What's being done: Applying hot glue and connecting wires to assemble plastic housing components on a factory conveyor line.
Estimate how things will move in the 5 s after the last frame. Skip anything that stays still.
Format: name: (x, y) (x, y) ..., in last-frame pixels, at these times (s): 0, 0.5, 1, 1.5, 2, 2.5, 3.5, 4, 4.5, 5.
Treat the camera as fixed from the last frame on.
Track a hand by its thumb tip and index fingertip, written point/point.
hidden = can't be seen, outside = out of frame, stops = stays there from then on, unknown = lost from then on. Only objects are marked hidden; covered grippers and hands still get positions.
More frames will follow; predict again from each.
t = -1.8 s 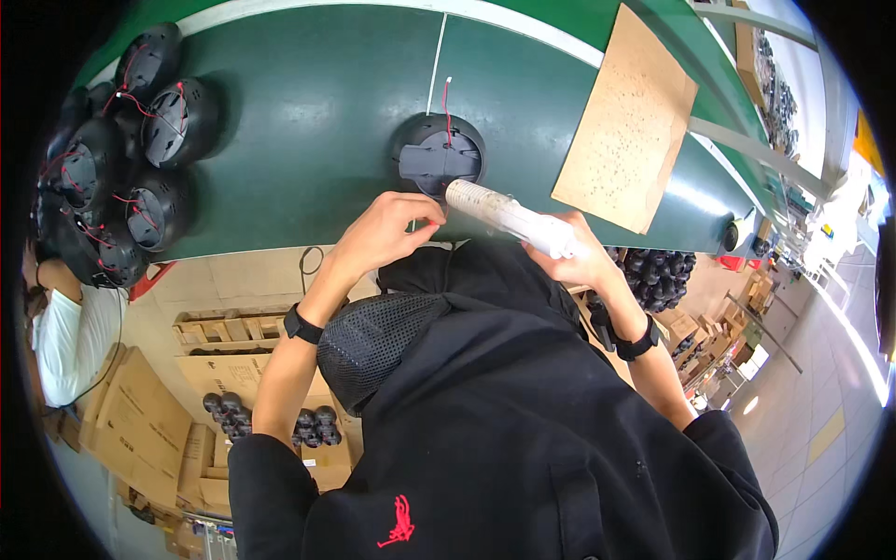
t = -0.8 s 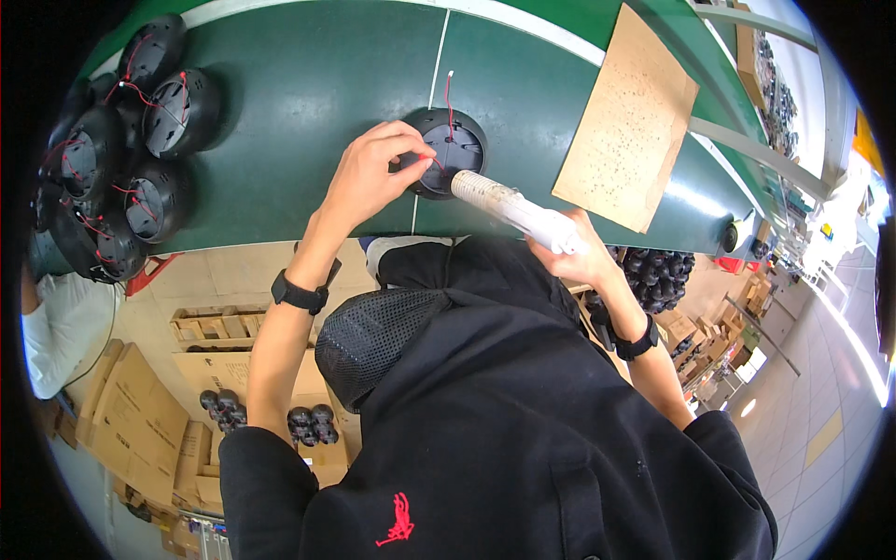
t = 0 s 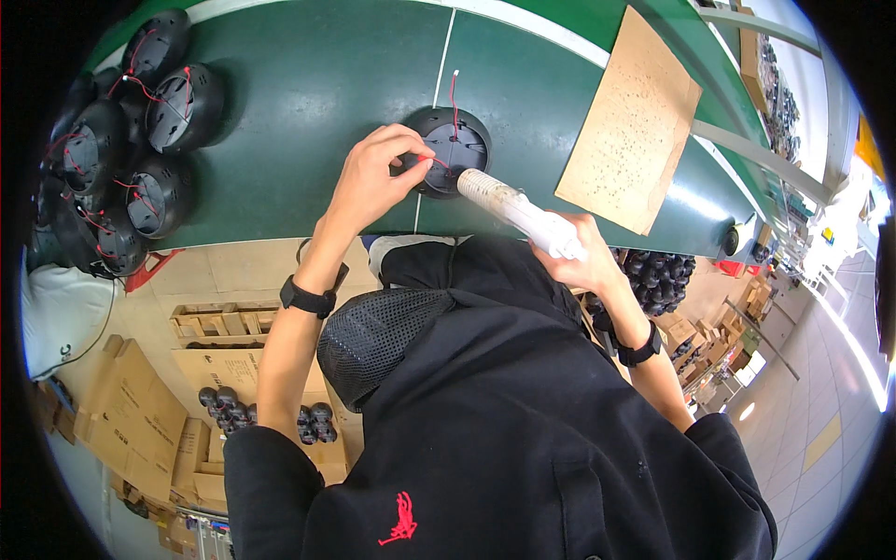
white hot glue gun: (522, 216) (553, 184) (633, 192) (648, 227) (651, 230) (637, 218) (531, 201) (496, 189) stops
round black plastic housing with red wires: (449, 150) (451, 149) (558, 132) stops
round black plastic housing with red wires: hidden hidden hidden hidden hidden (445, 87) (458, 129) stops
left hand: (425, 163)/(429, 152) (423, 198)/(428, 113) (480, 156)/(486, 113) outside unknown
right hand: (541, 248)/(539, 234) (559, 222)/(560, 205) (611, 224)/(612, 198) (628, 251)/(623, 231) (636, 245)/(622, 229) (621, 247)/(613, 222) (552, 245)/(540, 212) (530, 235)/(513, 197) (525, 229)/(517, 198) (528, 230)/(522, 204)

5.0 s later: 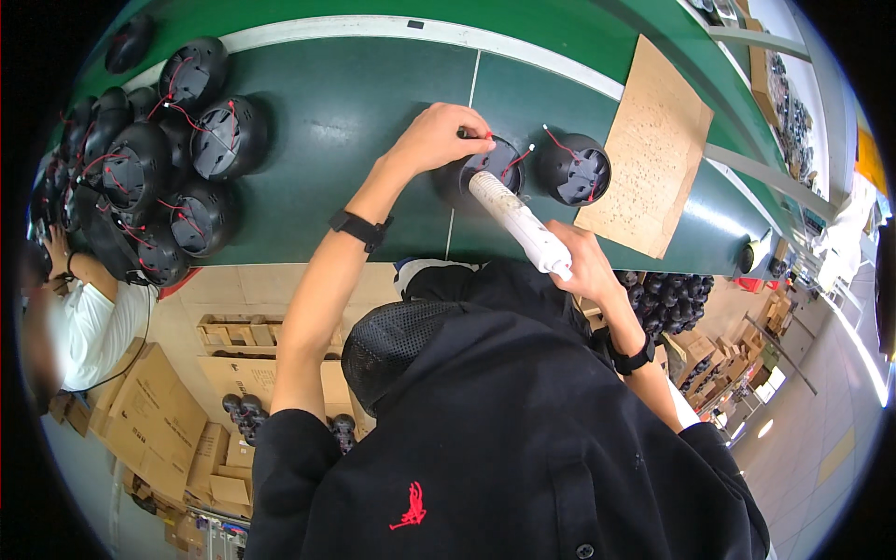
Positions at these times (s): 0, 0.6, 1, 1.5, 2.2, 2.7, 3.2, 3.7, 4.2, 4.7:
white hot glue gun: (521, 224) (524, 223) (527, 224) (554, 252) (535, 242) (536, 242) (542, 238) (545, 242) (544, 229) (680, 196)
left hand: (491, 147)/(485, 140) (444, 196)/(447, 188) (447, 197)/(452, 187) (519, 169)/(519, 158) (530, 171)/(527, 166) (527, 169)/(524, 162) (495, 165)/(491, 160) (483, 156)/(493, 147) (424, 195)/(469, 140) (455, 215)/(456, 126)
right hand: (547, 262)/(542, 238) (552, 262)/(549, 241) (554, 262)/(548, 241) (569, 289)/(562, 255) (550, 284)/(551, 255) (552, 285)/(553, 257) (557, 282)/(557, 254) (561, 287)/(560, 253) (565, 272)/(554, 240) (644, 203)/(652, 192)

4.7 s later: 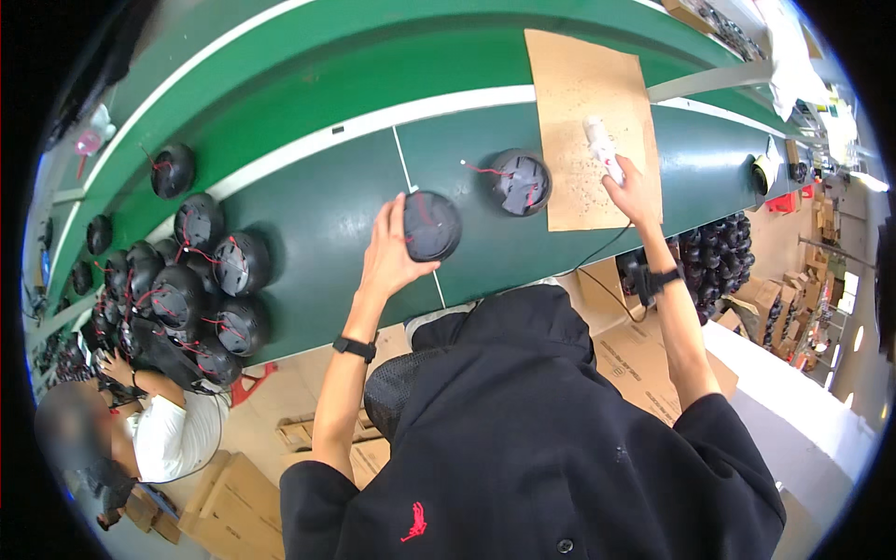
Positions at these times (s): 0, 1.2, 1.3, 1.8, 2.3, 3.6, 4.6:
white hot glue gun: (605, 151) (587, 162) stops
round black plastic housing with red wires: (518, 183) (488, 177) (500, 162) (435, 359) (349, 438) (360, 491) (360, 491)
round black plastic housing with red wires: (428, 227) (469, 439) (496, 427) (501, 455) (435, 481) (381, 487) (381, 487)
left hand: (430, 268)/(395, 197) (473, 407)/(446, 429) (505, 408)/(484, 430) (507, 437)/(497, 453) (441, 457)/(443, 477) (409, 451)/(410, 451) (443, 468)/(444, 461)
right hand: (603, 177)/(606, 163) (507, 182)/(485, 121) (509, 179)/(491, 115) (459, 354)/(404, 333) (364, 430)/(325, 427) (344, 421)/(336, 423) (412, 389)/(403, 376)

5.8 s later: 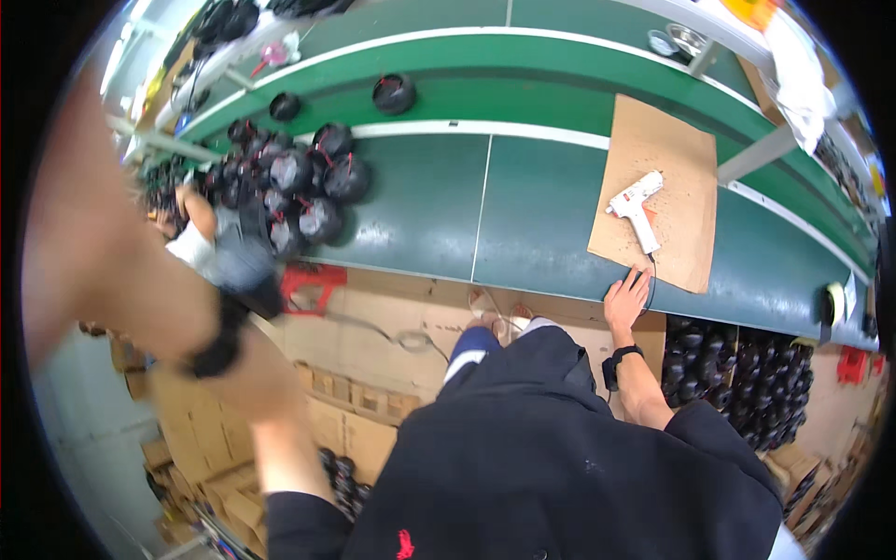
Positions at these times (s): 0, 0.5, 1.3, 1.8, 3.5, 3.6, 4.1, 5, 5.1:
round black plastic housing with red wires: (393, 94) (393, 94) (393, 94) (393, 94) (393, 94) (393, 94) (393, 94) (393, 94) (469, 92)
left hand: (56, 284)/(102, 171) (66, 275)/(84, 182) (79, 244)/(98, 185) (119, 215)/(140, 171) (415, 206)/(412, 204) (433, 255)/(422, 261) (431, 252)/(430, 285) (479, 125)/(450, 88) (486, 106)/(448, 71)
right hand: (619, 282)/(637, 265) (621, 284)/(639, 268) (625, 286)/(644, 269) (628, 288)/(648, 269) (620, 287)/(634, 275) (632, 287)/(631, 297) (611, 270)/(601, 298) (610, 276)/(606, 290) (627, 262)/(628, 262)

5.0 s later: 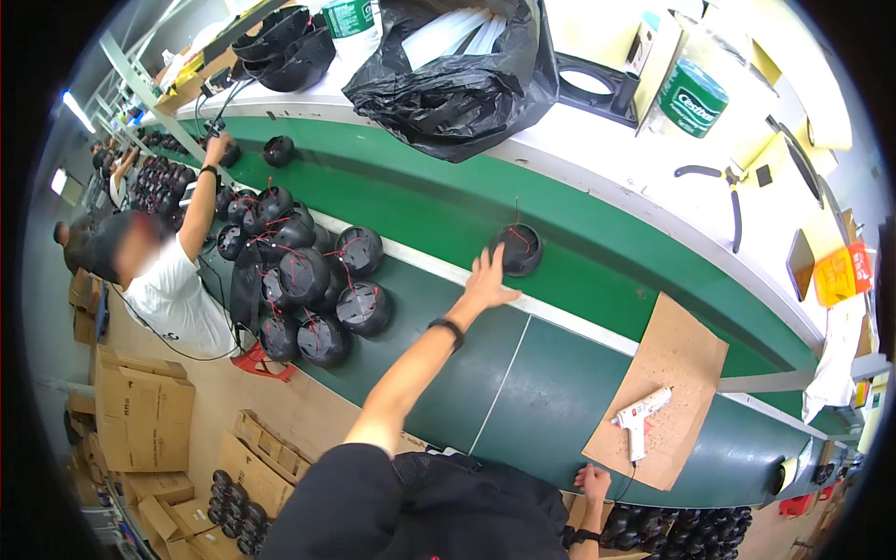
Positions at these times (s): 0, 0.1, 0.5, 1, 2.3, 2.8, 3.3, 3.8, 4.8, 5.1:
white hot glue gun: (640, 414) (640, 414) (643, 415) (656, 413) (576, 474) (551, 483) (502, 480) (496, 471) stops
round black plastic housing with red wires: (518, 249) (513, 245) (515, 284) (469, 407) (482, 417) (491, 434) stops
left hand: (515, 295)/(499, 242) (528, 273)/(503, 217) (529, 316)/(528, 249) (483, 409)/(481, 357) (484, 405)/(483, 405) (498, 410)/(499, 405) (520, 417)/(522, 416) (518, 415)/(521, 412) (494, 423)/(498, 418) (486, 434)/(492, 431)
right hand: (588, 463)/(580, 472) (607, 456)/(609, 454) (629, 440)/(659, 429) (640, 422)/(640, 420) (566, 477)/(572, 467) (552, 490)/(556, 478) (523, 502)/(528, 484) (516, 492)/(526, 486) (522, 497)/(531, 487) (523, 497)/(530, 486)

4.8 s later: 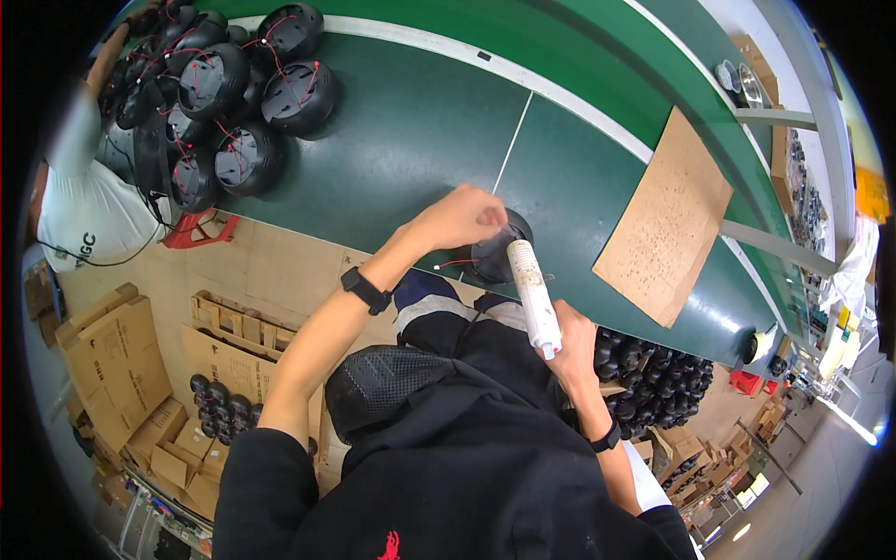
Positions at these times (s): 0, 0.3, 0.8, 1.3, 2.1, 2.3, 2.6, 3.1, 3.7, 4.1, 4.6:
left hand: (499, 228)/(502, 221) (489, 244)/(495, 241) (499, 222)/(503, 206) (462, 268)/(459, 258) (462, 266)/(460, 258) (464, 273)/(464, 265) (466, 301)/(482, 291) (461, 302)/(483, 288) (461, 300)/(478, 288) (458, 271)/(468, 260) (483, 241)/(489, 234)

